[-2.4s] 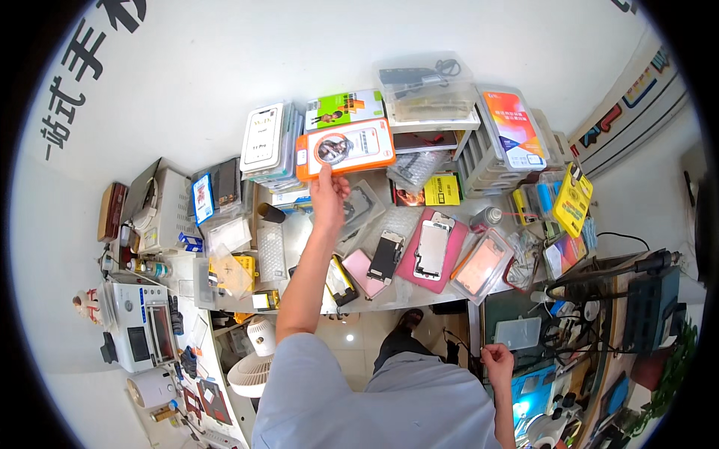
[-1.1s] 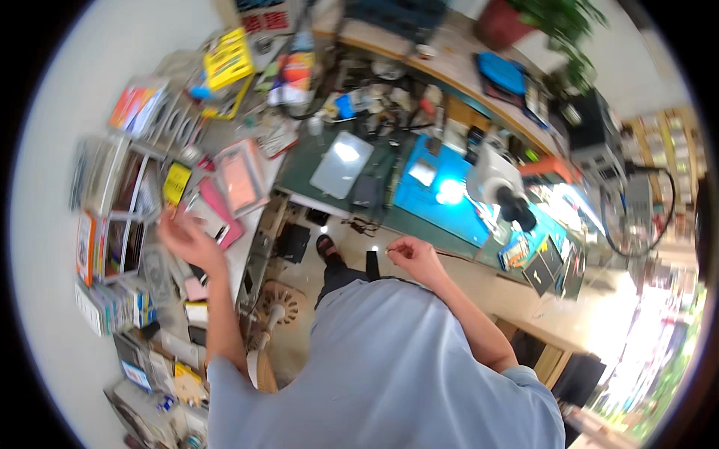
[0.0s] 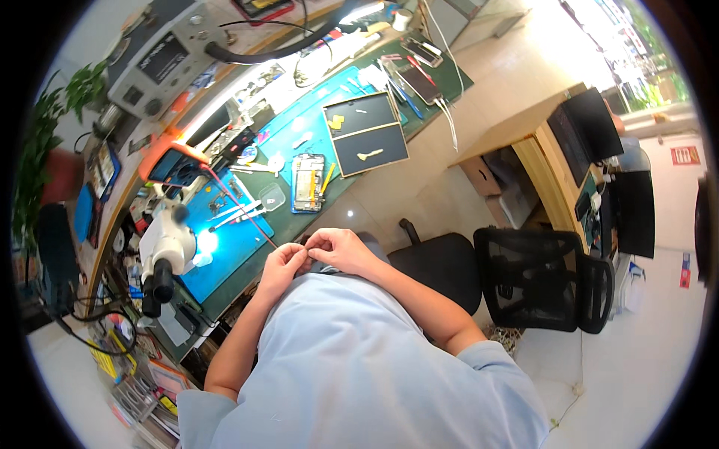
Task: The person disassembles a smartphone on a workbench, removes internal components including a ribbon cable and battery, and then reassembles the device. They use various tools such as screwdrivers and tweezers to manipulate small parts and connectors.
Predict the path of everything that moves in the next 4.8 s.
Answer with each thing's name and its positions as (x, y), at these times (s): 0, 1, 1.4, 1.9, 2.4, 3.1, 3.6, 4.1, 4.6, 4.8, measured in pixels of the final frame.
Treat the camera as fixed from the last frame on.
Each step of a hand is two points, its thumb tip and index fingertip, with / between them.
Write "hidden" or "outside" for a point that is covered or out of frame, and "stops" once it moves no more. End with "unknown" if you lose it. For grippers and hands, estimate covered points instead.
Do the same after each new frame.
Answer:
small thin dark part: (304, 248) (389, 189) (406, 179) (402, 179) (404, 178) (404, 180) (396, 168) (397, 74) (373, 35) hidden
left hand: (303, 251)/(307, 252) (388, 194)/(390, 196) (405, 183)/(405, 186) (401, 184)/(402, 186) (403, 183)/(404, 185) (402, 184)/(404, 187) (389, 192)/(390, 191) (361, 224)/(363, 222) (411, 241)/(410, 239) (428, 240)/(426, 239)
right hand: (312, 252)/(311, 248) (400, 187)/(394, 185) (414, 177)/(410, 177) (410, 177)/(406, 177) (413, 176)/(408, 176) (411, 178)/(406, 178) (404, 160)/(399, 158) (401, 76)/(399, 73) (376, 33)/(377, 35) (365, 25)/(364, 26)

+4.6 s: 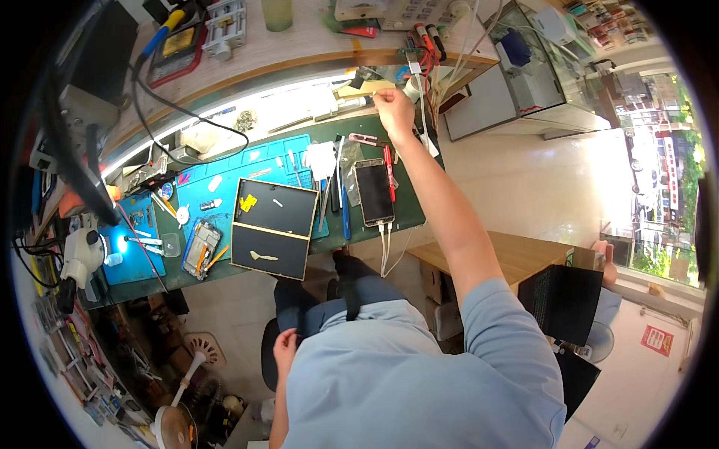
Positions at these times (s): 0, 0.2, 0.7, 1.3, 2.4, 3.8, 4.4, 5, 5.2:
wide yellow tape piece: (245, 205) (245, 205) (245, 205) (253, 206) (266, 260) (263, 254) (266, 256) (275, 253) (274, 253)
narrow yellow tape piece: (252, 200) (252, 200) (252, 200) (252, 200) (247, 200) (268, 267) (272, 268) (281, 264) (279, 265)
left hand: (293, 333)/(294, 329) (308, 341)/(309, 337) (278, 290)/(273, 285) (285, 287)/(286, 280) (266, 262)/(269, 254) (255, 251)/(260, 239) (263, 252)/(265, 239) (276, 246)/(278, 235) (274, 248)/(275, 236)
right hand: (375, 95)/(377, 96) (371, 77)/(373, 76) (302, 182)/(300, 176) (262, 200)/(260, 194) (249, 204)/(252, 191) (274, 245)/(266, 242) (283, 197)/(278, 194) (288, 205)/(285, 198) (290, 205)/(287, 201)

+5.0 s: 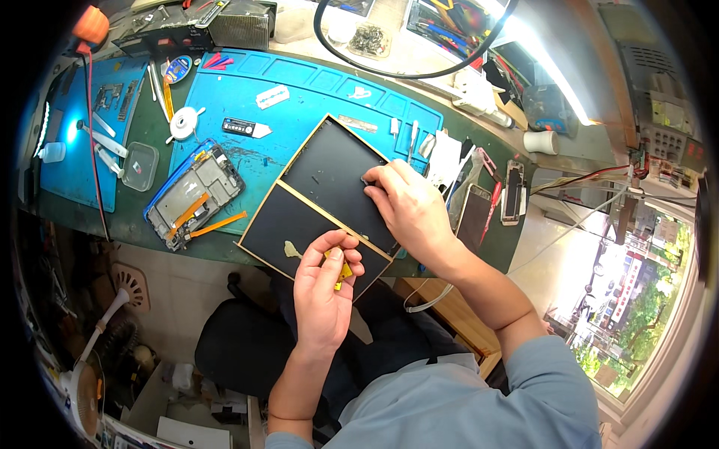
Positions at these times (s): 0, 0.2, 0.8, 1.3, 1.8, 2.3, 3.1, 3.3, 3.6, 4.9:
wide yellow tape piece: (342, 267) (339, 268) (327, 268) (293, 292) (315, 282) (332, 289) (345, 295) (341, 273) hidden hidden
narrow yellow tape piece: (338, 285) (334, 285) (323, 286) (320, 299) (317, 314) hidden hidden hidden hidden hidden
left hand: (335, 250)/(342, 233) (329, 251)/(337, 232) (309, 250)/(321, 234) (275, 261)/(292, 247) (263, 267)/(315, 240) (353, 349)/(376, 321) (373, 346)/(392, 315) (310, 331)/(324, 304) (273, 322)/(282, 293) (277, 263)/(284, 256)
right hand: (371, 193)/(375, 180) (374, 194)/(377, 187) (366, 208)/(366, 198) (411, 175)/(398, 161) (443, 226)/(436, 213) (398, 318)/(349, 313) (357, 280)/(349, 275) (352, 262)/(346, 258) (387, 207)/(383, 201) (398, 208)/(410, 196)

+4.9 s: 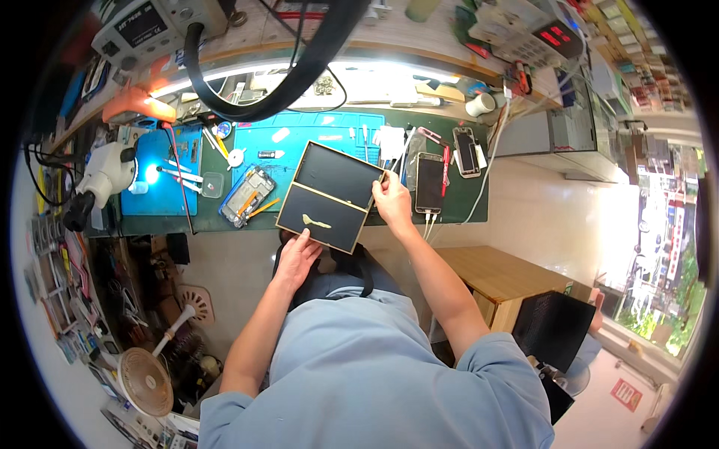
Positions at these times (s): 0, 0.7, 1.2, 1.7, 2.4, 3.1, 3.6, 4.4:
open black box with gold edges: (330, 196) (349, 237) (346, 211) (330, 207) (330, 198) stops
left hand: (305, 231)/(311, 229) (317, 240)/(323, 230) (312, 219)/(319, 217) (292, 215)/(293, 211) (292, 223)/(282, 206) (292, 227)/(297, 217) (254, 290)/(254, 276) (294, 324)/(284, 316)
right hand: (376, 183)/(385, 174) (397, 218)/(402, 203) (387, 177)/(391, 166) (378, 192)/(382, 186) (423, 201)/(453, 185) (351, 219)/(369, 191) (294, 176)/(299, 158) (311, 38)/(321, 35)

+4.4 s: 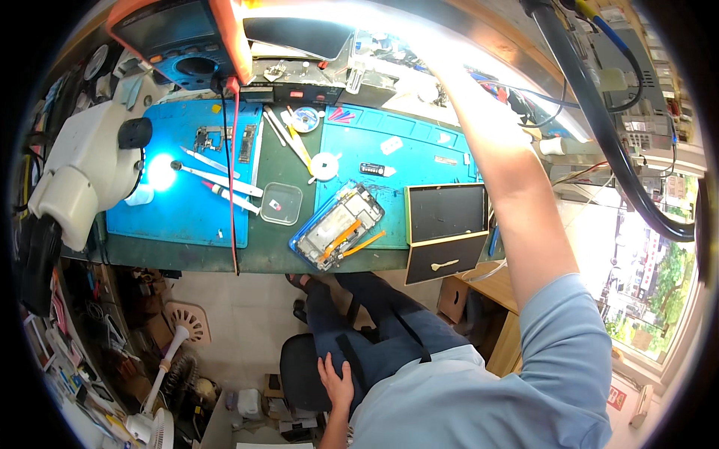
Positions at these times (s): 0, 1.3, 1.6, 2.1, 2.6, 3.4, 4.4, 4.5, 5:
silver precision screwdriver: hidden hidden hidden (347, 301) (345, 148) (320, 98) (492, 265) (486, 245) (458, 230)
right hand: (409, 29)/(417, 29) (397, 19)/(400, 24) (410, 32)/(407, 36) (388, 301)/(388, 294) (352, 174)/(347, 181) (323, 110)/(315, 120) (498, 269)/(496, 262) (494, 251)/(491, 245) (470, 229)/(463, 226)

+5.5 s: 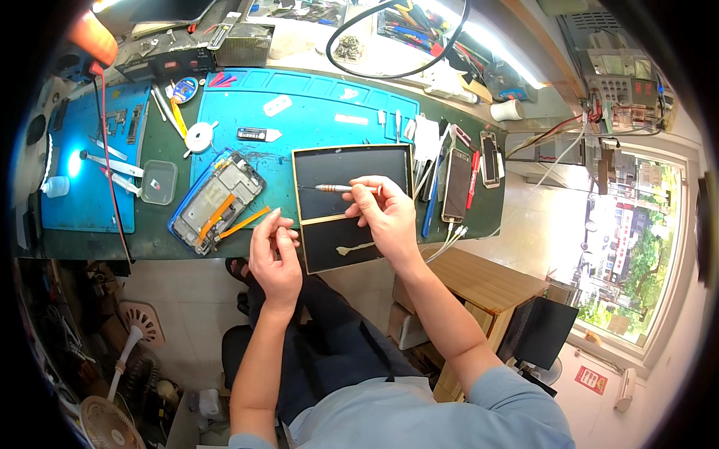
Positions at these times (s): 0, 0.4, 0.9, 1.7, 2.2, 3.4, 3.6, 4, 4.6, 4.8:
silver precision screwdriver: (345, 189) (364, 178) (365, 163) (382, 169) (391, 197) (404, 201) (417, 201) (438, 232) (444, 244) (441, 241)
left hand: (281, 231)/(277, 210) (282, 230)/(279, 210) (283, 230)/(282, 211) (285, 229)/(283, 209) (347, 195)/(351, 188) (358, 200)/(360, 196) (345, 180)/(350, 176) (337, 60)/(338, 61) (354, 39)/(347, 37) (359, 39)/(355, 36)
right hand: (357, 187)/(352, 183) (378, 177)/(372, 174) (379, 162)/(372, 162) (398, 168)/(389, 166) (411, 189)/(402, 190) (427, 189)/(417, 193) (441, 192)/(430, 196) (455, 228)/(445, 228) (459, 244)/(449, 243) (456, 242)/(447, 241)

